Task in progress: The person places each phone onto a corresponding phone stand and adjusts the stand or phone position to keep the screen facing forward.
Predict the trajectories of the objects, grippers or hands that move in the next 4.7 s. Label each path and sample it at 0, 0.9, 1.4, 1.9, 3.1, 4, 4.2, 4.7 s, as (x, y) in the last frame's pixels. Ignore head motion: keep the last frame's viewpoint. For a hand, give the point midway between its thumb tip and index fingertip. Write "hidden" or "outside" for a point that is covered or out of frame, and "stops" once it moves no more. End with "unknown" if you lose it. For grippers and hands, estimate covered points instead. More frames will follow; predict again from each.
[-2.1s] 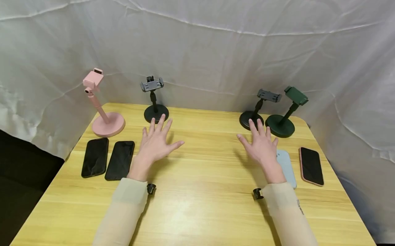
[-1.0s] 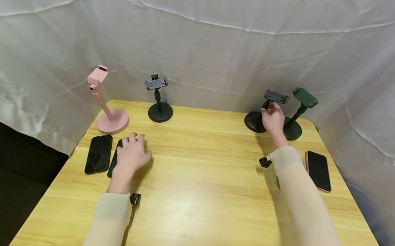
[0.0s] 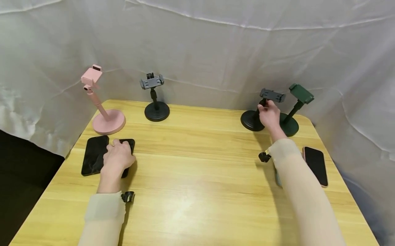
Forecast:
black phone stand with dark gray clamp: (260, 107) (243, 119) (228, 126) (216, 133) (210, 138) stops
left hand: (131, 151) (131, 151) (130, 151) (130, 151) (130, 151) (131, 150) (140, 141) (194, 126)
right hand: (262, 104) (242, 115) (225, 120) (213, 127) (209, 132) (223, 129) (224, 130) (226, 131)

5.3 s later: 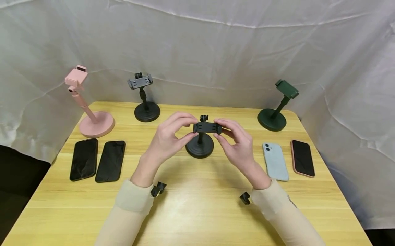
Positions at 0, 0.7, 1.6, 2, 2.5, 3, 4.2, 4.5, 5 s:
black smartphone: (110, 161) (110, 161) (110, 161) (110, 161) (110, 161) (113, 160) (117, 161) (122, 151) (136, 139)
left hand: (199, 128) (198, 129) (188, 127) (153, 129) (119, 136) (114, 152) (121, 160) (124, 149) (138, 137)

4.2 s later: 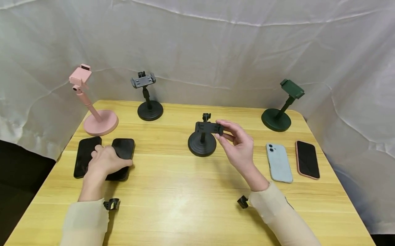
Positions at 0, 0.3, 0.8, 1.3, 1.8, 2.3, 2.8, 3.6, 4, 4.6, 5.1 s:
black phone stand with dark gray clamp: hidden (205, 135) (205, 136) (205, 137) (205, 138) (199, 151) stops
black smartphone: (120, 159) (125, 150) (138, 139) (152, 131) (165, 126) (186, 125) (203, 123) (212, 122) (211, 125) (213, 120) (218, 111)
left hand: (124, 159) (127, 147) (140, 136) (154, 126) (168, 121) (189, 120) (204, 120) (217, 115) (205, 113) (206, 111) (199, 112)

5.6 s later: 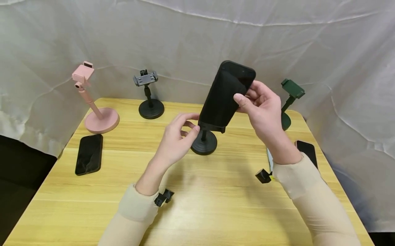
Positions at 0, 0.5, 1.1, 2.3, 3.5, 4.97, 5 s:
black smartphone: (225, 95) (219, 93) (219, 94) (215, 99) (219, 98) (215, 105) (216, 105)
right hand: (237, 89) (230, 86) (225, 91) (219, 99) (223, 100) (220, 106) (219, 106)

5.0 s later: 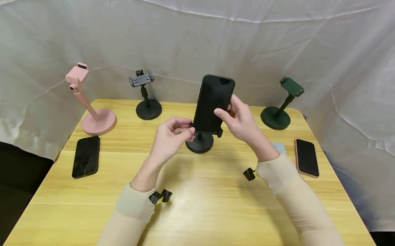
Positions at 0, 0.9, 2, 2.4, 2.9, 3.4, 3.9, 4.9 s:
black phone stand with dark gray clamp: (201, 137) (201, 137) (201, 141) (201, 141) (201, 142) (200, 146) stops
black smartphone: (212, 105) (206, 105) (206, 112) (206, 111) (205, 113) (204, 118) stops
right hand: (216, 106) (211, 101) (211, 115) (217, 109) (216, 110) (212, 114) stops

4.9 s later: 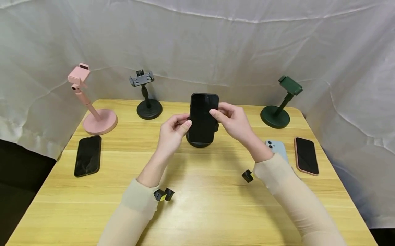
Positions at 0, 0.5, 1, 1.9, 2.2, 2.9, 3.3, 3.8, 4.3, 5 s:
dark green phone stand: (284, 103) (284, 103) (284, 103) (284, 103) (284, 103) (282, 102) (282, 103) (277, 107) (269, 110) (259, 118)
right hand: (211, 110) (215, 110) (230, 111) (290, 103) (294, 98) (289, 96) (287, 96) (281, 100) (274, 103) (262, 110)

